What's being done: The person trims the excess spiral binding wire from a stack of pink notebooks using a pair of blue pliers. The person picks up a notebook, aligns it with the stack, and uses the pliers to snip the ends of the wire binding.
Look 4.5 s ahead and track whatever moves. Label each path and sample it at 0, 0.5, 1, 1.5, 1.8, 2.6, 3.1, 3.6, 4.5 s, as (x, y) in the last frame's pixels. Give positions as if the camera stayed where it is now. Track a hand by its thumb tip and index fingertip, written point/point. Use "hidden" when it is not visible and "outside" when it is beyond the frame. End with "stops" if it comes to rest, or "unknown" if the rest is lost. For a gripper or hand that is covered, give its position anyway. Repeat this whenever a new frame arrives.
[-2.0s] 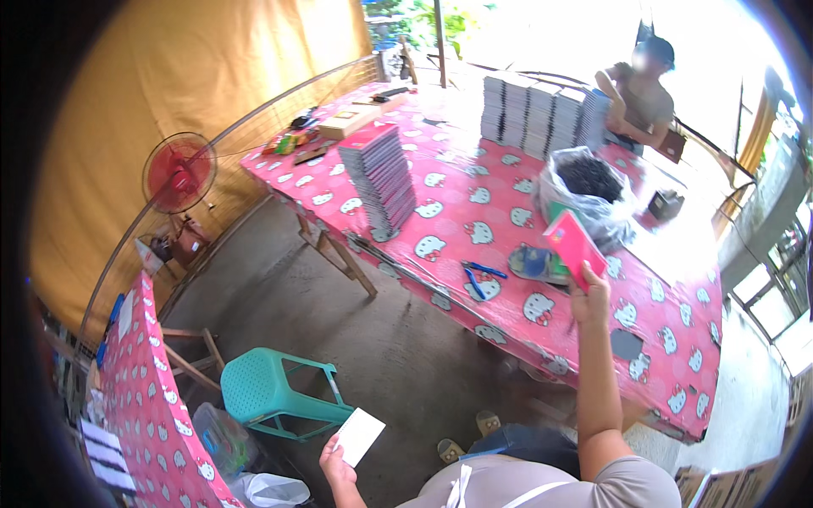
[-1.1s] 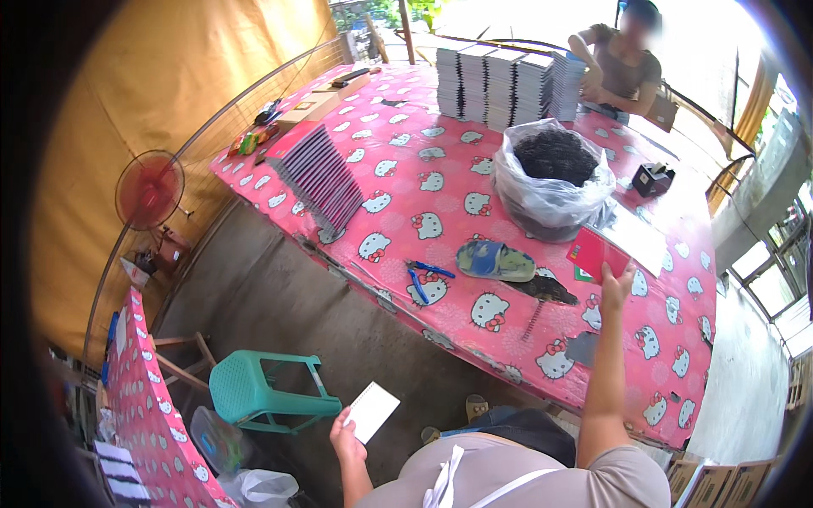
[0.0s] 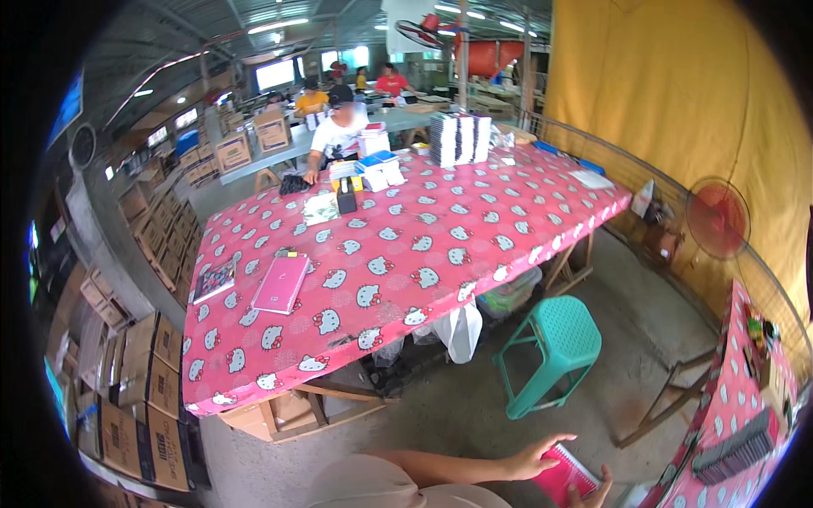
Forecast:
pink spiral notebook: (565, 476) (573, 478) outside outside outside outside stops
left hand: (556, 462)/(573, 436) (570, 468)/(587, 456) outside outside outside outside outside outside outside
right hand: (568, 484)/(600, 467) (578, 495)/(602, 484) outside outside outside outside unknown

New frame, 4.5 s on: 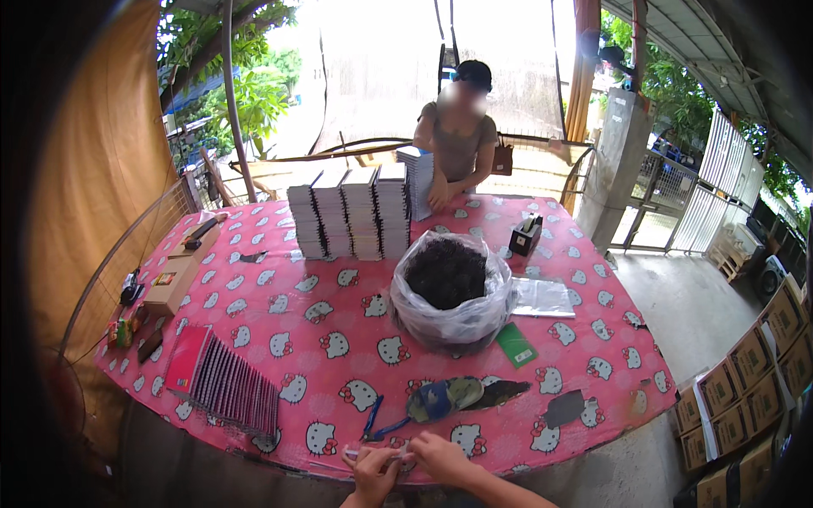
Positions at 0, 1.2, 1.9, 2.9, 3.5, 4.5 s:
pink spiral notebook: (380, 455) (384, 453) (385, 450) (387, 448) (380, 452) (269, 481)
blue pliers: (376, 427) (376, 427) (376, 427) (376, 427) (376, 427) (313, 484)
blue and green slipper: (445, 398) (438, 393) (415, 429) (374, 429) (404, 371) (387, 409)
left hand: (399, 460)/(397, 451) (402, 462)/(395, 449) (400, 461)/(387, 435) (362, 452)/(357, 438) (360, 453)/(352, 449) (280, 483)/(268, 487)
right hand: (412, 460)/(412, 446) (460, 408)/(462, 391) (431, 435)/(422, 414) (400, 436)/(385, 415) (424, 377)/(413, 354) (334, 484)/(313, 461)

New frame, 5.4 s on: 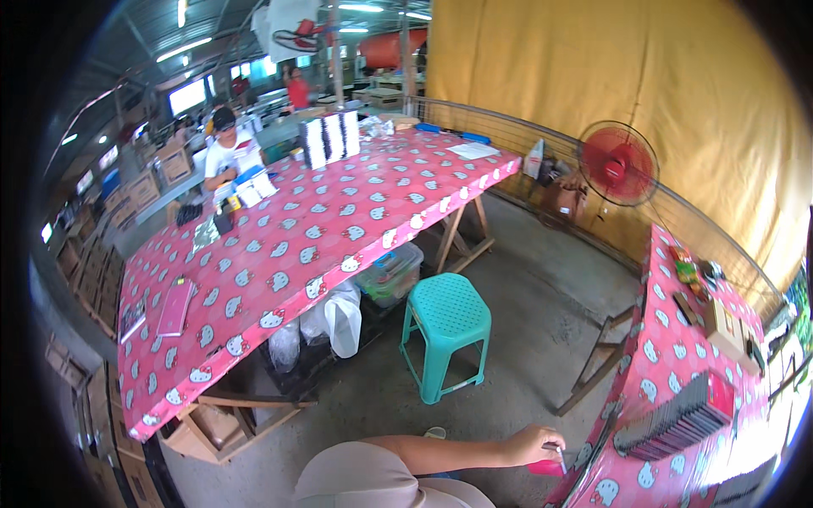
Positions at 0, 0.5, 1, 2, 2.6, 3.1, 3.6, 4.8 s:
pink spiral notebook: (549, 464) (504, 427) (494, 353) (501, 340) (510, 331) (512, 346) (556, 377) (719, 393)
left hand: (558, 458)/(561, 447) (521, 408)/(522, 394) (487, 346)/(491, 326) (487, 181)/(466, 134) (489, 350)/(499, 348) (492, 362)/(492, 363) (536, 363)/(547, 347) (706, 372)/(708, 351)
right hand: outside (518, 415)/(523, 390) (507, 347)/(512, 345) (509, 332)/(518, 328) (532, 325)/(537, 323) (535, 352)/(545, 335) (573, 387)/(596, 373) (672, 476)/(705, 469)

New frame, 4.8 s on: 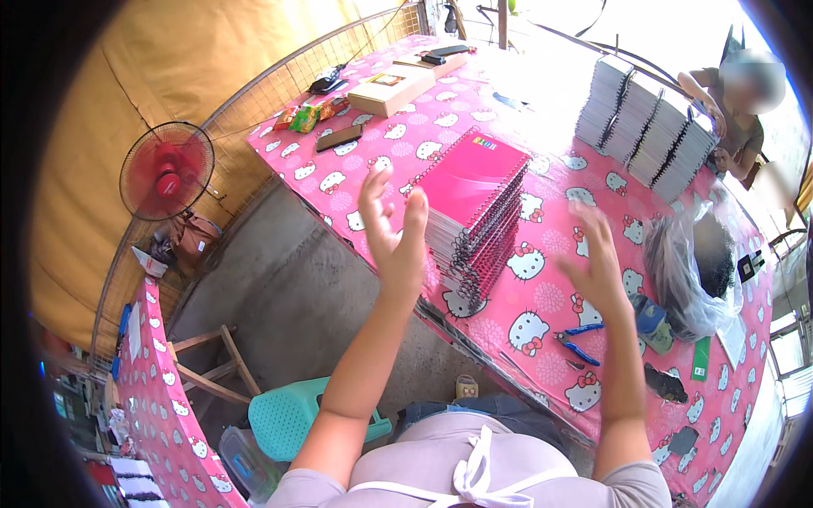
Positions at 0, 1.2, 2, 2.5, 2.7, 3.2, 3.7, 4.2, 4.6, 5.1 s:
blue pliers: (575, 339) (510, 247) (512, 250) (513, 252) (510, 252) (508, 255) (503, 257) (504, 265) (502, 269) (513, 277)
bunch of black wire offcuts: hidden hidden hidden (437, 271) (438, 269) (431, 257) (432, 257) (425, 256) (426, 260) (434, 265)
left hand: (420, 196)/(389, 175) (468, 248)/(460, 232) (461, 245)/(453, 233) (465, 248)/(453, 238) (467, 247)/(454, 238) (462, 242)/(454, 232) (464, 244)/(452, 235) (458, 246)/(441, 233) (458, 252)/(440, 238) (465, 260)/(447, 244)
right hand: (555, 258)/(574, 207) (507, 262)/(520, 218) (502, 266)/(538, 244) (502, 264)/(543, 233) (497, 265)/(536, 248) (491, 264)/(532, 242) (491, 267)/(526, 260) (491, 280)/(528, 271) (490, 284)/(526, 273) (502, 281)/(533, 266)

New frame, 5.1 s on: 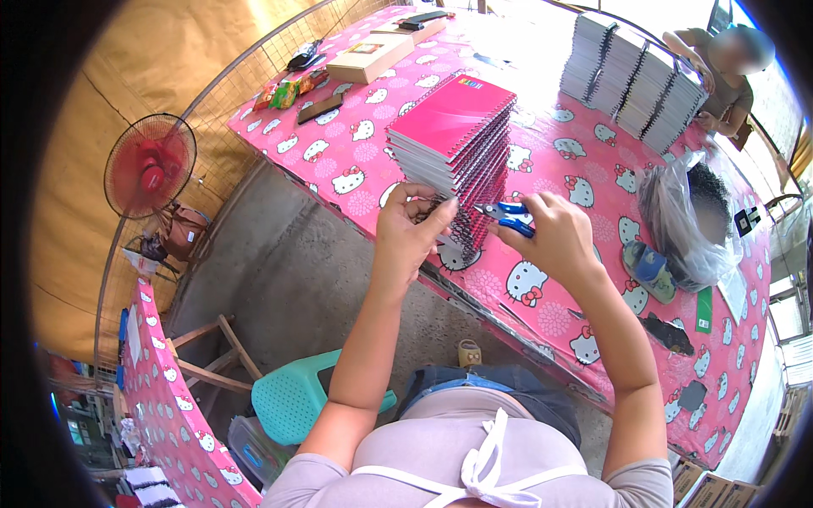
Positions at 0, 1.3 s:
blue pliers: (507, 216) (557, 263)
left hand: (455, 203)/(434, 190) (406, 250)/(414, 227)
right hand: (496, 223)/(527, 208) (550, 268)/(562, 239)

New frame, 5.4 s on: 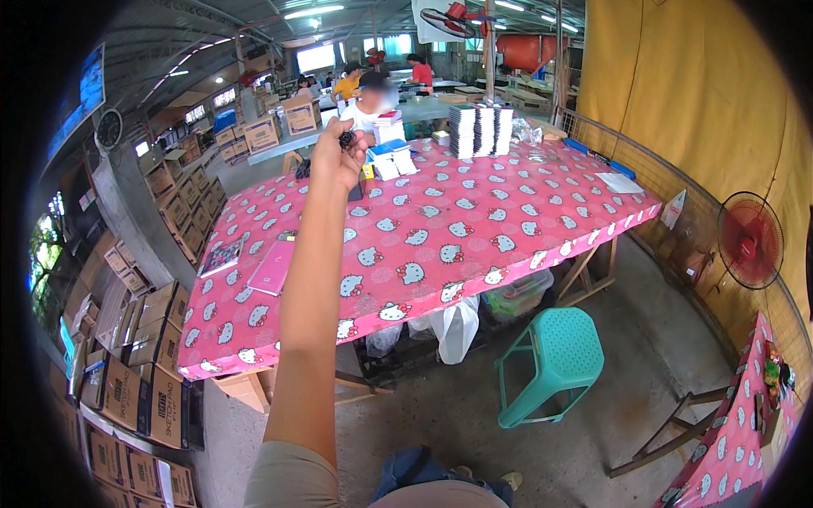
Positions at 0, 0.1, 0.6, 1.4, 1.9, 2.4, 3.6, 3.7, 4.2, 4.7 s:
bunch of black wire offcuts: (347, 140) (349, 147) (404, 186) (641, 358) (681, 449) outside outside outside outside outside
left hand: (350, 122)/(336, 118) (350, 129)/(337, 126) (409, 166)/(412, 161) (656, 350)/(660, 343) (694, 505)/(695, 498) outside outside outside outside outside

